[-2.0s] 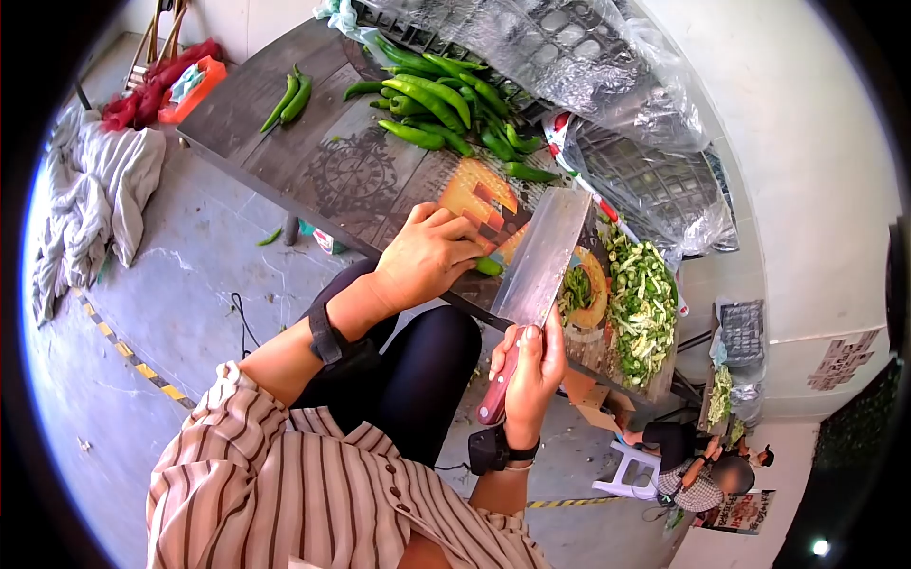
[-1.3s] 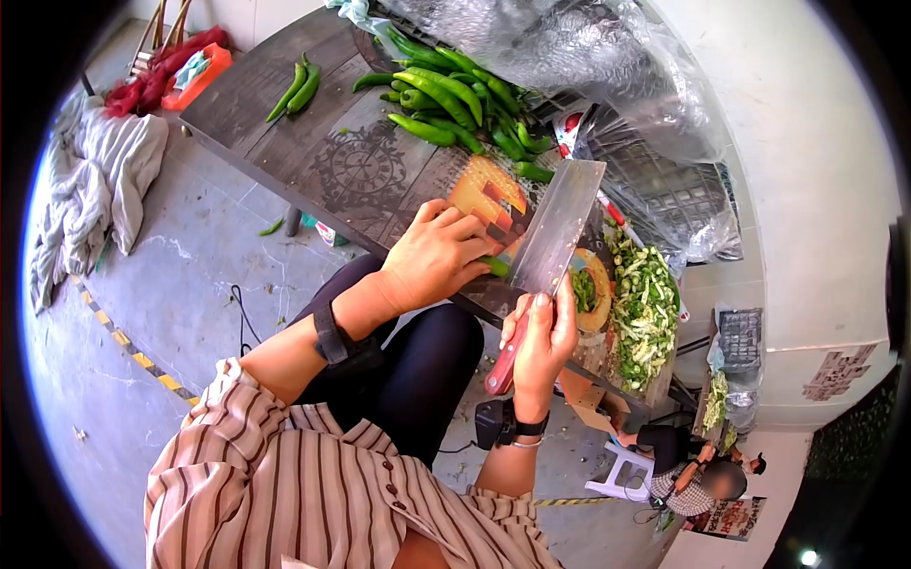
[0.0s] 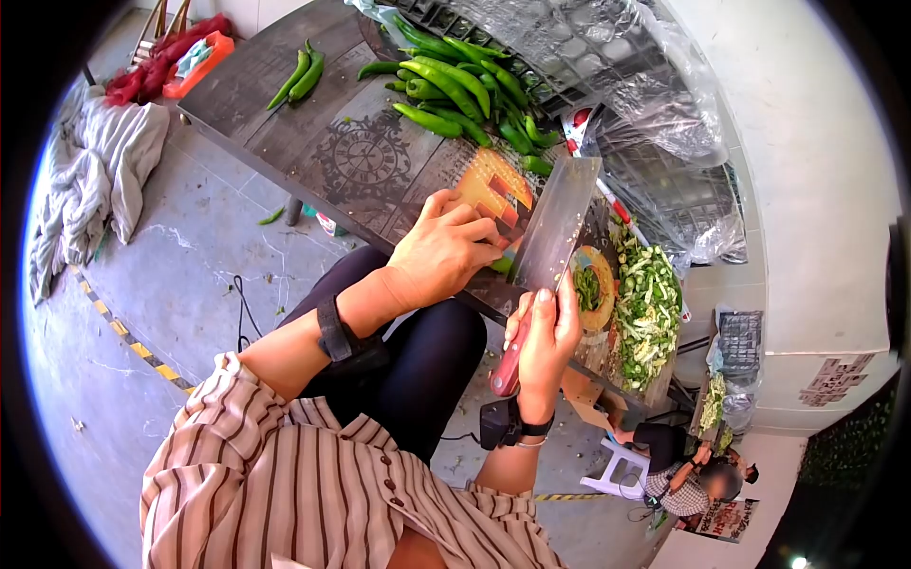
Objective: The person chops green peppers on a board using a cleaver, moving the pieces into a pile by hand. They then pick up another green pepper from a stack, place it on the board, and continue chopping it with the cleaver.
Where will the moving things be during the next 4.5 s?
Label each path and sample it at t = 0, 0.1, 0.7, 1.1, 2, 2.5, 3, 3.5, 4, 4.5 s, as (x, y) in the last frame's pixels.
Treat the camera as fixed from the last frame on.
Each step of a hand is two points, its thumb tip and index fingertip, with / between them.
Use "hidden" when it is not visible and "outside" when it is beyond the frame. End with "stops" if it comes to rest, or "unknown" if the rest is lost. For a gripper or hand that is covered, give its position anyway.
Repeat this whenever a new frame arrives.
cleaver with reddish wooden handle: (548, 246) (546, 248) (545, 250) (543, 252) (540, 244) (559, 234) (552, 249) (553, 234) (588, 272) (626, 371)
long green pepper: (480, 255) (479, 255) (480, 253) (479, 254) (479, 254) (483, 256) (482, 256) (480, 253) (480, 244) (470, 237)
left hand: (484, 263)/(497, 258) (483, 261)/(497, 257) (481, 261)/(496, 257) (482, 260)/(497, 257) (483, 261)/(498, 258) (487, 258)/(497, 253) (491, 258)/(506, 249) (486, 256)/(507, 247) (490, 253)/(509, 238) (509, 271)/(516, 267)
right hand: (544, 291)/(559, 259) (540, 296)/(555, 264) (542, 290)/(553, 260) (540, 290)/(551, 262) (544, 273)/(537, 254) (561, 254)/(562, 229) (552, 280)/(559, 251) (547, 254)/(551, 230) (584, 308)/(586, 279) (614, 409)/(616, 383)

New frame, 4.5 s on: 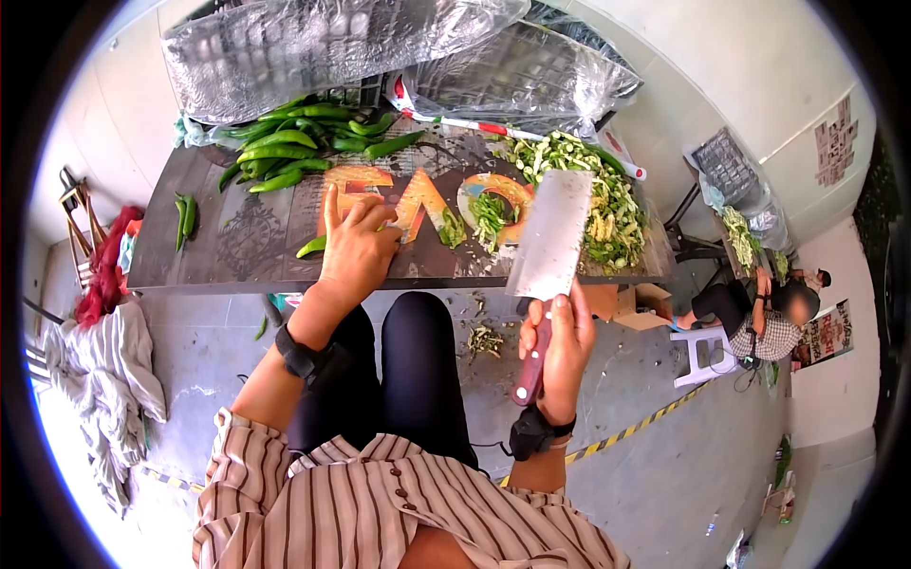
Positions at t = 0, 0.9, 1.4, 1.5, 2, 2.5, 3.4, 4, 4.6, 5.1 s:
cleaver with reddish wooden handle: (548, 253) (575, 299) (510, 289) (491, 289) (419, 293) (414, 294) (411, 288) (415, 282) (410, 278) (408, 275)
left hand: (392, 243)/(395, 237) (381, 241)/(384, 200) (342, 248)/(340, 219) (341, 246)/(340, 223) (330, 241)/(333, 230) (328, 241)/(331, 230) (329, 244)/(333, 231) (337, 244)/(339, 232) stops
right hand: (560, 296)/(552, 271) (590, 332)/(578, 315) (531, 327)/(515, 321) (516, 327)/(498, 321) (457, 321)/(431, 320) (456, 318)/(429, 324) (453, 312)/(428, 317) (456, 309)/(430, 310) (451, 301)/(426, 306) (448, 297)/(425, 306)

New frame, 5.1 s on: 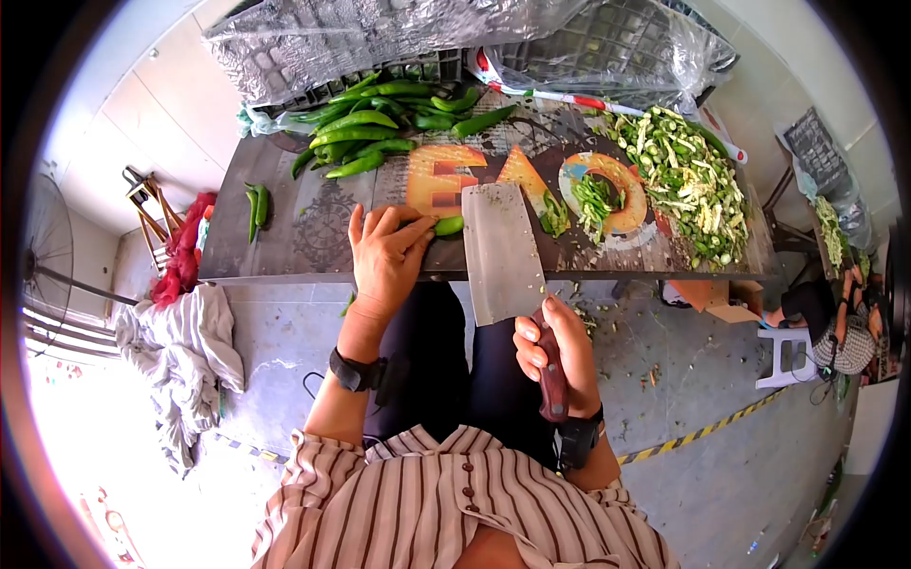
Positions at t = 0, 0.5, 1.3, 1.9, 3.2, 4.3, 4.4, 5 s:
cleaver with reddish wooden handle: (507, 270) (505, 269) (502, 267) (494, 270) (487, 268) (486, 265) (485, 265) (476, 256)
left hand: (427, 233)/(430, 220) (425, 233)/(428, 219) (427, 231)/(428, 218) (426, 230)/(427, 218) (390, 223)/(384, 223) (404, 222)/(393, 223) stops
right hand: (550, 297)/(525, 305) (546, 302)/(518, 302) (538, 299)/(514, 301) (530, 304)/(508, 308) (523, 301)/(504, 305) (522, 298)/(499, 296) (521, 297)/(500, 299) (511, 288)/(489, 289)

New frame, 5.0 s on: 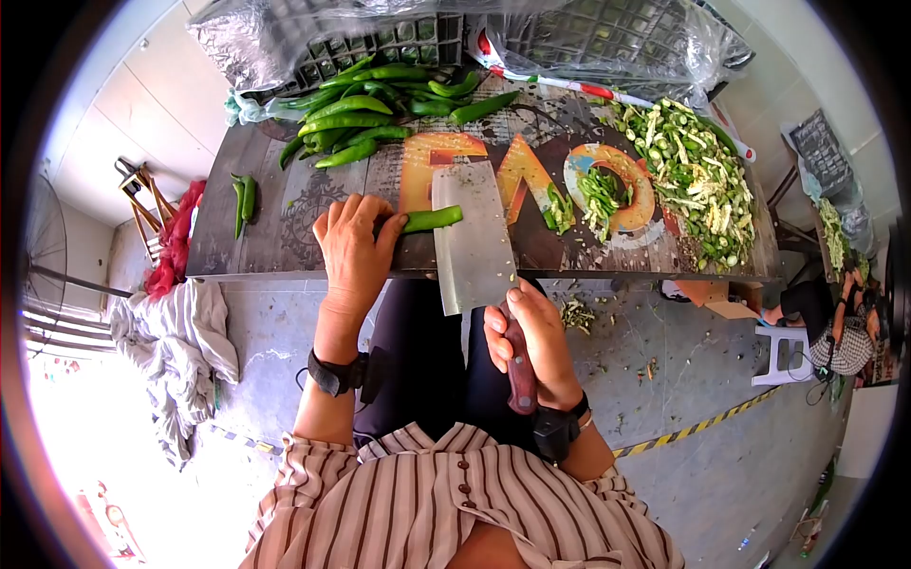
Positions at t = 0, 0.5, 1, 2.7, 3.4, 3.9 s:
cleaver with reddish wooden handle: (475, 255) (465, 249) (464, 251) (452, 252) (446, 253) (437, 253)
left hand: (398, 216)/(387, 217) (399, 217)/(386, 219) (374, 224)/(367, 226) unknown
right hand: (513, 291)/(488, 290) (496, 286)/(480, 296) (498, 287)/(488, 301) (484, 289)/(476, 299) (480, 287)/(469, 301) (469, 287)/(461, 302)

